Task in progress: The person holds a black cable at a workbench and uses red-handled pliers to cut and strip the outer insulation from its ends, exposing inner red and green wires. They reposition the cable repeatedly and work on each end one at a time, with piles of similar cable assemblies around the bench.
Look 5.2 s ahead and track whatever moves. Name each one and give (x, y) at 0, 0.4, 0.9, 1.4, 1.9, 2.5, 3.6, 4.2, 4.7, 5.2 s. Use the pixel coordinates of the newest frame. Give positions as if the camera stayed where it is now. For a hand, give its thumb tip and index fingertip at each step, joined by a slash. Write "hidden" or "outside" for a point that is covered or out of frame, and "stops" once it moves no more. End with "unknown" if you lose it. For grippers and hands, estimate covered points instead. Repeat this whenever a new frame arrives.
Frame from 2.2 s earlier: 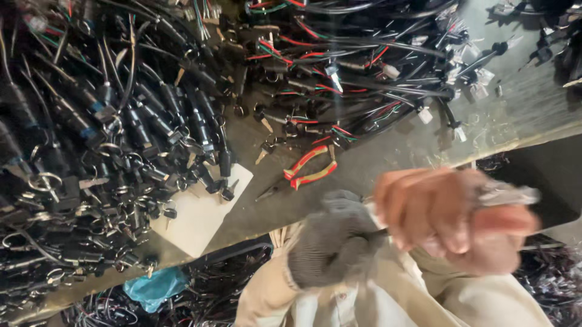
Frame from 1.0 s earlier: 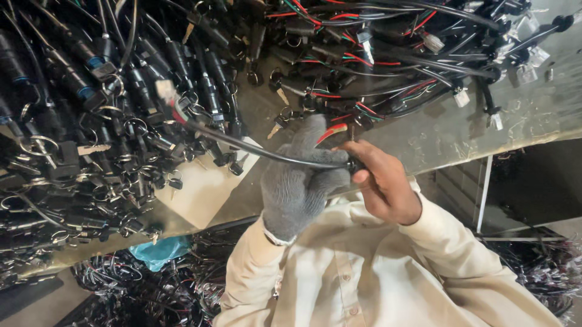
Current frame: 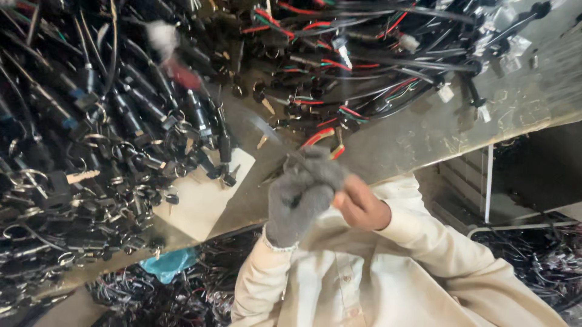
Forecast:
red and yellow handled pliers: (314, 147) (300, 165) (360, 153) (321, 170) (328, 173) (334, 176) (314, 159) (322, 153) stops
black cable with key switch: (268, 132) (218, 99) (321, 95) (345, 105) (329, 108) (341, 104) (232, 108) (187, 54) stops
black cable with key switch: hidden hidden hidden hidden hidden hidden hidden (319, 26) (318, 70) (420, 121)
left hand: (332, 195)/(336, 188) (280, 182)/(284, 163) (291, 194)/(303, 167) (313, 212)/(306, 175) (316, 203)/(288, 162) (303, 186)/(289, 159) (234, 196)/(195, 168) (286, 114)/(261, 72) (271, 131)/(243, 103) (324, 171)/(333, 159)
right hand: (333, 200)/(316, 170) (311, 187)/(310, 147) (350, 183)/(342, 178) (325, 179)/(318, 148) (338, 177)/(331, 152) (341, 179)/(348, 166) (304, 186)/(316, 141) (336, 38)/(326, 31) (375, 66)/(370, 60) (404, 156)/(377, 171)

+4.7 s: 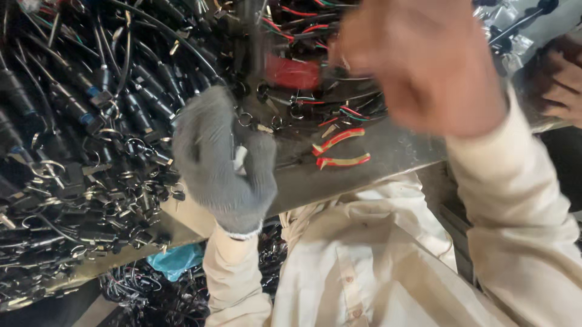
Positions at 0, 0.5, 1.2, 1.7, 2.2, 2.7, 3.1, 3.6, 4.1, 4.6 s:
black cable with key switch: (323, 73) (423, 123) (310, 218) (388, 228) (387, 190) (370, 162) (281, 180) (261, 195) (251, 180) (243, 178)
left hand: (276, 131)/(249, 104) (328, 173)/(338, 161) (270, 220)/(290, 201) (409, 242)/(396, 219) (402, 221)/(391, 206) (333, 211)/(347, 209) (339, 185)/(329, 171) (349, 191)/(332, 168) (352, 193)/(350, 180) (341, 208)/(342, 197)
right hand: (378, 69)/(373, 63) (406, 157)/(379, 171) (312, 225)/(329, 216) (412, 197)/(374, 207) (411, 154)/(398, 183) (416, 132)/(375, 132) (355, 191)/(345, 163) (352, 188)/(337, 164) (348, 194)/(346, 195) (346, 218)/(314, 190)

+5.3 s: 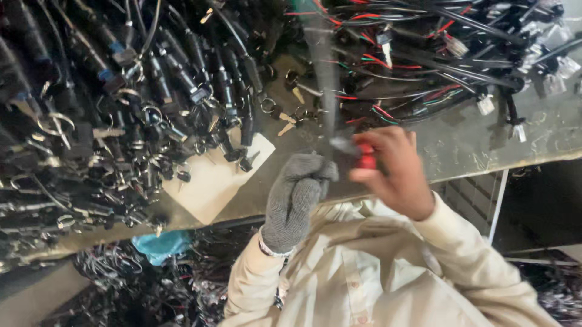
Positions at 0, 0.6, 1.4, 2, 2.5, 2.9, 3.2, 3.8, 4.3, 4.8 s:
red and yellow handled pliers: (360, 153) (356, 176) (353, 178) (361, 187) (361, 187) (351, 185) (358, 187) (338, 159) (349, 152) (349, 152)
black cable with key switch: (326, 86) (406, 114) (325, 114) (368, 116) (365, 112) (371, 104) (418, 155) (279, 95) (217, 1) (217, 1)
left hand: (309, 189)/(315, 170) (323, 206)/(326, 181) (338, 206)/(335, 172) (334, 203)/(326, 171) (319, 197)/(315, 170) (326, 199)/(313, 161) (338, 229)/(344, 177) (270, 161)/(229, 120) (324, 131)/(303, 90) (337, 127)/(330, 88)
right hand: (346, 176)/(358, 138) (348, 170)/(360, 154) (345, 177)/(349, 160) (361, 191)/(370, 173) (358, 193)/(370, 180) (345, 189)/(354, 174) (325, 190)/(344, 174) (317, 183)/(342, 136) unknown

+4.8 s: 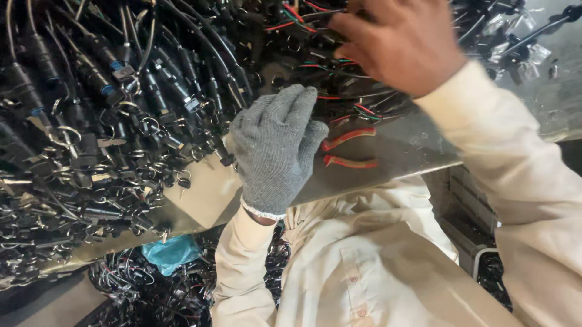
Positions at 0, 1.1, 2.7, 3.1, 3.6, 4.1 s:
black cable with key switch: (364, 23) (385, 3) (396, 204) (401, 157) (220, 167) (222, 146)
left hand: (322, 127)/(312, 91) (301, 153)/(285, 128) (420, 240)/(411, 206) (328, 202)/(367, 201) (340, 184)/(320, 165) (326, 179)/(298, 153)
right hand: (361, 48)/(362, 28) (411, 33)/(378, 28) (524, 218)/(449, 242) (535, 144)/(500, 118) (345, 181)/(333, 162) (344, 179)/(335, 156)

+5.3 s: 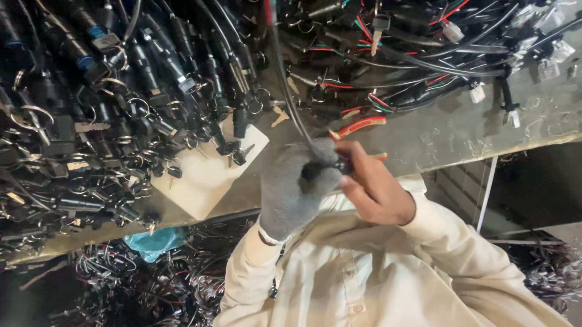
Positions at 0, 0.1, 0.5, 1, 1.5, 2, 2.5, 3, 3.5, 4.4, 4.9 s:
red and yellow handled pliers: (344, 133) (344, 133) (344, 133) (344, 133) (344, 133) (344, 133) (339, 143) (355, 163) (345, 171) (345, 175) (340, 177)
black cable with key switch: (286, 91) (280, 94) (239, 117) (266, 103) (277, 143) (297, 95) (313, 94) (379, 104) (385, 125) (342, 105) (352, 102)
left hand: (339, 175)/(329, 156) (333, 173)/(320, 153) (329, 172)/(303, 140) (331, 171)/(311, 146) (343, 194)/(347, 165) (343, 172)/(348, 154) (313, 179)/(310, 144) (324, 198)/(318, 161) (325, 205)/(323, 164) (312, 189)/(295, 153) (306, 190)/(292, 153)
right hand: (345, 180)/(334, 152) (339, 181)/(335, 153) (336, 177)/(335, 148) (341, 175)/(334, 173) (343, 194)/(345, 199) (343, 179)/(333, 151) (338, 157)/(353, 125) (335, 179)/(339, 146) (320, 167)/(355, 157) (345, 180)/(354, 165) (337, 182)/(345, 168)

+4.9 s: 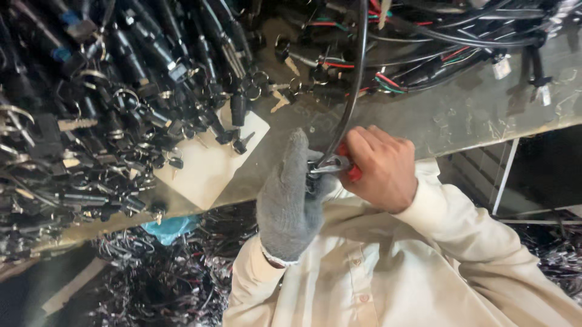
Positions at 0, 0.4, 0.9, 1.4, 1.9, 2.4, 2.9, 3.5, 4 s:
red and yellow handled pliers: (346, 163) (350, 168) (347, 167) (328, 140) (335, 137) stops
black cable with key switch: (356, 82) (398, 121) (386, 110) (206, 89) (227, 31) stops
black cable with key switch: (387, 61) (387, 61) (387, 61) (387, 61) (390, 103) (404, 116) (301, 194) (396, 211) (407, 135)
left hand: (310, 178)/(292, 139) (333, 201)/(330, 152) (332, 190)/(315, 140) (205, 162)/(158, 132) (358, 126)/(352, 73) (308, 155)/(315, 134) (213, 176)/(251, 158) (407, 244)/(391, 195) (344, 201)/(368, 200)
right hand: (343, 168)/(351, 153) (332, 162)/(338, 140) (336, 160)/(346, 143) (321, 178)/(333, 131) (422, 105)/(400, 95) (399, 157)/(361, 161) (317, 204)/(321, 180) (548, 245)/(437, 250) (515, 37)/(474, 21)

